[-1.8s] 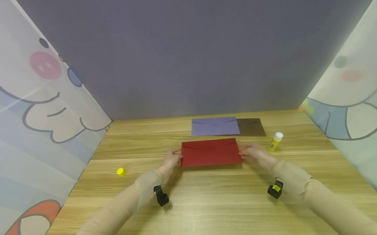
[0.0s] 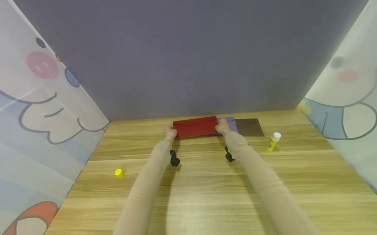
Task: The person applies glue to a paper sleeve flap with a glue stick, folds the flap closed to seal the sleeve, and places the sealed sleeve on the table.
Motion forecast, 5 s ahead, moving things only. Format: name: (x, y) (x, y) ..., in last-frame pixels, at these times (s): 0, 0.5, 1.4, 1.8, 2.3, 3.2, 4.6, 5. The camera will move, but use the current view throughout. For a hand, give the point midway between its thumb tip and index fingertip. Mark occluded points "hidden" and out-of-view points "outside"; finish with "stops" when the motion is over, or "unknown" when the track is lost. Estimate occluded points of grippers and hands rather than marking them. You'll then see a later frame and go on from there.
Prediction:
yellow and white glue stick: (273, 142) (273, 142) (273, 142) (273, 142) (273, 142) (273, 142) (263, 140) (248, 141)
left hand: (172, 130) (173, 132) (177, 138) (183, 141) (188, 150) (188, 163) (194, 166) (201, 164)
right hand: (218, 125) (216, 130) (216, 132) (227, 137) (249, 136) (281, 135) (267, 138) (252, 140)

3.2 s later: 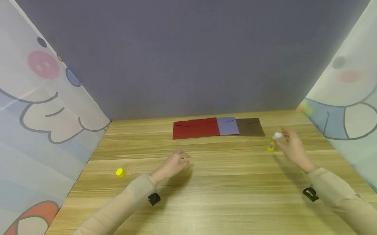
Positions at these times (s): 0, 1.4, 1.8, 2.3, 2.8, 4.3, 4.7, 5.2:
yellow and white glue stick: (274, 142) (264, 139) (250, 140) (233, 146) (223, 148) stops
left hand: (189, 162) (195, 166) (202, 164) (209, 160) (213, 159) (211, 164) (211, 159) (213, 162)
right hand: (283, 135) (269, 138) (253, 140) (236, 145) (224, 147) stops

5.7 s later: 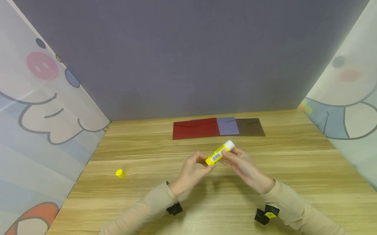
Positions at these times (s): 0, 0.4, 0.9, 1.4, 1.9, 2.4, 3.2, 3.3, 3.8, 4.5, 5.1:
yellow and white glue stick: (220, 153) (220, 154) (221, 155) (220, 153) (220, 153) (221, 154) (222, 156) (222, 156) (224, 157) (235, 160) (239, 161)
left hand: (211, 167) (213, 167) (212, 169) (212, 162) (212, 167) (213, 168) (213, 168) (213, 168) (210, 172) (165, 170) (133, 165)
right hand: (222, 151) (223, 152) (222, 154) (223, 152) (223, 151) (224, 152) (224, 153) (224, 152) (225, 153) (236, 156) (237, 162)

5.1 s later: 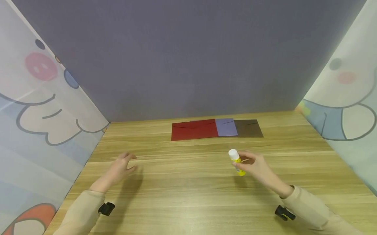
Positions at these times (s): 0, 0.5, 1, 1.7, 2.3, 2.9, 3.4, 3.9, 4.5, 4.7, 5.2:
yellow and white glue stick: (237, 162) (238, 161) (237, 161) (237, 162) (233, 162) (228, 163) (223, 164) (221, 165) (220, 167) stops
yellow glue stick cap: (118, 174) (118, 174) (119, 172) (126, 166) (160, 159) (187, 158) (197, 160) (203, 162) (206, 165) stops
left hand: (132, 166) (122, 171) (118, 176) (124, 169) (159, 163) (188, 161) (200, 163) (205, 165) (208, 169) stops
right hand: (235, 162) (236, 164) (235, 165) (235, 165) (231, 165) (225, 167) (220, 167) (216, 168) (217, 170) (215, 171) (214, 171)

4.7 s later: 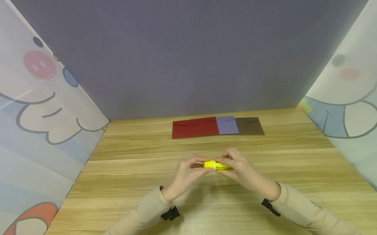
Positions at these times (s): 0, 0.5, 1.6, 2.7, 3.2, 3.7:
yellow and white glue stick: (221, 166) (220, 166) (233, 159) (267, 140) (266, 142) (264, 144)
yellow glue stick cap: (209, 164) (208, 165) (224, 156) (271, 132) (269, 135) (267, 136)
left hand: (211, 169) (211, 170) (205, 168) (182, 168) (179, 168) (178, 169)
right hand: (217, 170) (216, 170) (230, 163) (272, 137) (271, 140) (269, 141)

